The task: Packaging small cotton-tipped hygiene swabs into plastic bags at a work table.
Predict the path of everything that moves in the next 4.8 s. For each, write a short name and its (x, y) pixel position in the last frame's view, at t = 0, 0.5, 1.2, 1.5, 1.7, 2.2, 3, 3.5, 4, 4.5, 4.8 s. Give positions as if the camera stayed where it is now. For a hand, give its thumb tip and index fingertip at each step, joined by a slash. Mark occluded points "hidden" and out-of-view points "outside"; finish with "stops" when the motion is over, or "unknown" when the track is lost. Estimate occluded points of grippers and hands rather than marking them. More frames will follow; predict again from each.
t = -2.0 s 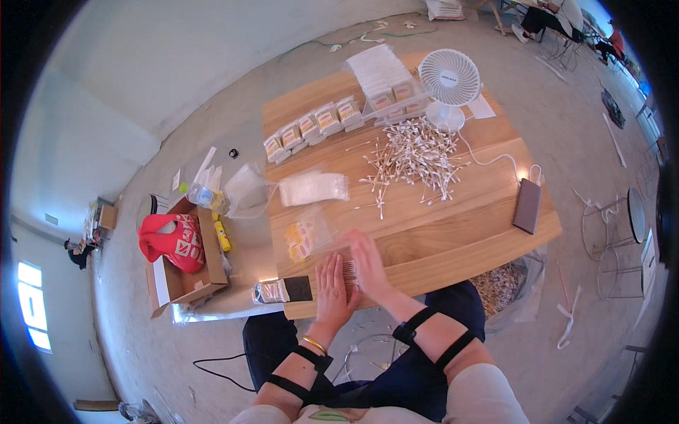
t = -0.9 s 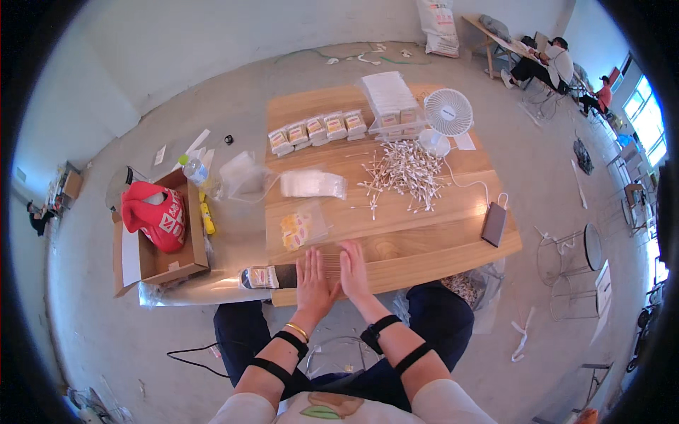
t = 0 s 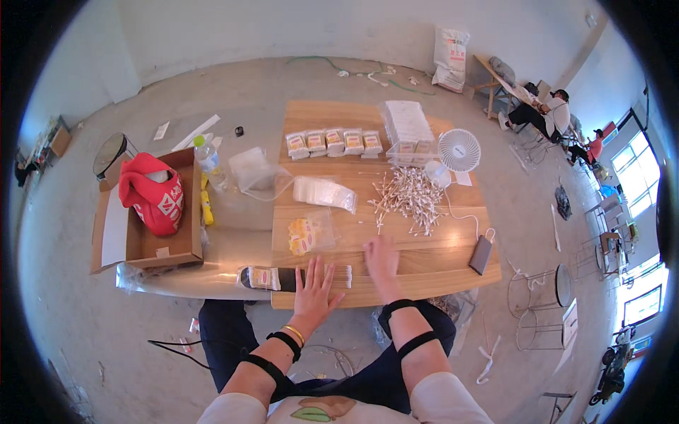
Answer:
small labeled plastic swab bag: (263, 278) (263, 278) (266, 277) (267, 278) (267, 277) (264, 278) (251, 279) (258, 273) (256, 274) (252, 271) (221, 271)
bunch of aligned cotton swabs: (339, 276) (336, 275) (302, 277) (287, 278) (279, 279) hidden hidden hidden hidden hidden hidden
left hand: (342, 294)/(331, 264) (339, 289)/(321, 259) (253, 264)/(240, 256) (247, 258)/(254, 268) (249, 257)/(255, 265) (248, 258)/(251, 267) (265, 274)/(265, 272) (274, 269)/(271, 270) (271, 268)/(273, 271) (263, 267)/(269, 269) (234, 267)/(239, 265)
right hand: (363, 252)/(365, 250) (335, 289)/(349, 258) unknown

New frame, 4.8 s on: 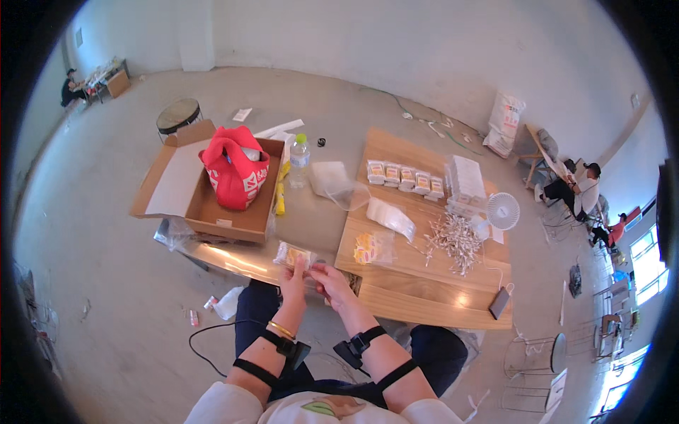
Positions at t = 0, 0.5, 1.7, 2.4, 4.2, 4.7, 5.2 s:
small labeled plastic swab bag: (294, 257) (310, 296) (380, 333) (381, 334) (383, 305) (384, 302) (373, 302)
left hand: (301, 257)/(303, 257) (305, 296)/(327, 284) (378, 340)/(370, 327) (383, 347)/(381, 330) (381, 291)/(381, 290) (383, 292)/(381, 290) (373, 299)/(367, 297)
right hand: (310, 271)/(309, 266) (360, 285)/(360, 279) (394, 345)/(401, 337) (386, 339)/(393, 334) (395, 293)/(392, 292) (392, 293)/(391, 293) (377, 296)/(382, 298)

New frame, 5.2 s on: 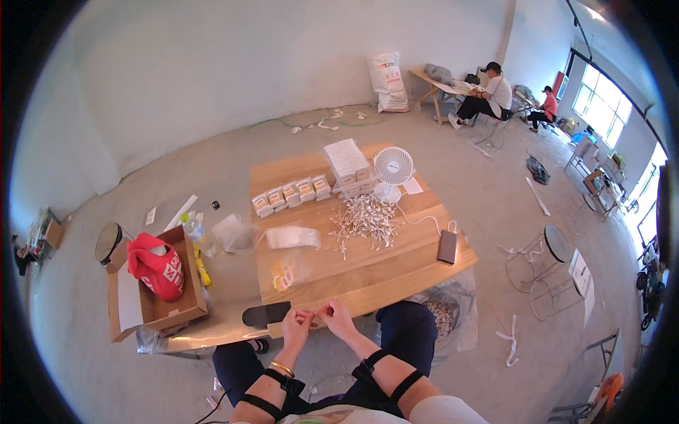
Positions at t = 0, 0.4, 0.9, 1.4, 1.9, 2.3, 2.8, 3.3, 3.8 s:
small labeled plastic swab bag: (316, 317) (310, 316) (314, 311) (317, 302) (317, 310) (314, 313) (266, 205) (281, 194) hidden
left hand: (313, 314)/(308, 316) (307, 307)/(302, 308) (314, 307)/(308, 302) (314, 296)/(312, 297) (314, 302)/(308, 307) (313, 306)/(308, 305) (266, 213)/(259, 217) (278, 193)/(270, 195) (281, 195)/(276, 186)
right hand: (316, 310)/(323, 309) (311, 306)/(318, 305) (317, 302)/(320, 302) (318, 290)/(321, 290) (318, 298)/(323, 301) (316, 300)/(322, 302) (346, 272)/(344, 271) (344, 271)/(340, 266) (337, 272)/(333, 270)

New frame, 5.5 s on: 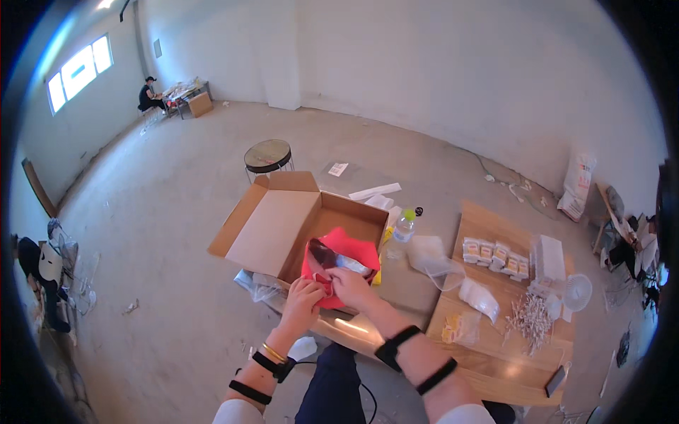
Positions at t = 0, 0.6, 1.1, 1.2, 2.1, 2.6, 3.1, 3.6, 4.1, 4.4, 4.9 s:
round black earbud case: hidden hidden (334, 276) (334, 291) (384, 367) (385, 391) (376, 384) (375, 361) (361, 349) (354, 345) (312, 267)
small black earbud: hidden hidden hidden hidden hidden hidden hidden (397, 356) (384, 362) (376, 367) (429, 355)
left hand: (312, 305)/(319, 297) (316, 315)/(324, 309) (316, 307)/(315, 291) (322, 302)/(318, 290) (383, 378)/(374, 339) (379, 401)/(375, 355) (353, 363)/(388, 366) (359, 345)/(388, 344) (351, 334)/(371, 331) (344, 332)/(364, 325) (320, 264)/(319, 261)
right hand: (334, 279)/(329, 274) (319, 254)/(318, 250) (333, 285)/(333, 264) (336, 305)/(336, 283) (393, 389)/(400, 362) (413, 412)/(414, 389) (393, 394)/(397, 386) (403, 363)/(405, 355) (391, 364)/(387, 363) (373, 380)/(381, 372) (426, 364)/(434, 359)

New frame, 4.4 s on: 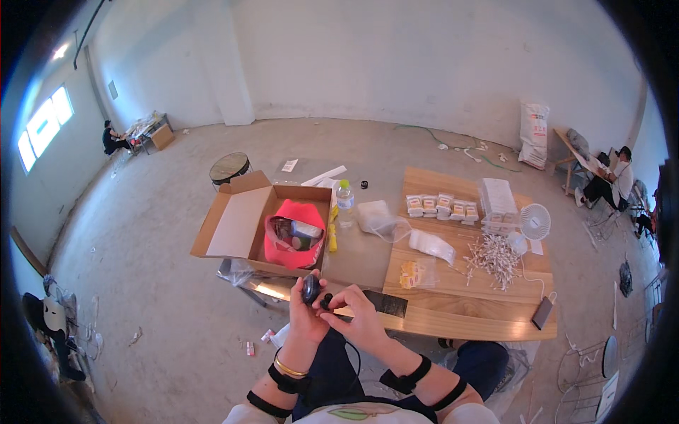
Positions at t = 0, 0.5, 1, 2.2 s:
round black earbud case: (310, 289) (273, 238) (274, 226) hidden
small black earbud: (327, 301) (378, 290) (385, 283) hidden
left hand: (299, 278)/(315, 272) (277, 234)/(278, 233) (284, 228)/(273, 219) (206, 323)/(208, 336)
right hand: (327, 314)/(333, 306) (378, 299)/(384, 293) (391, 288)/(390, 285) (402, 336)/(393, 327)

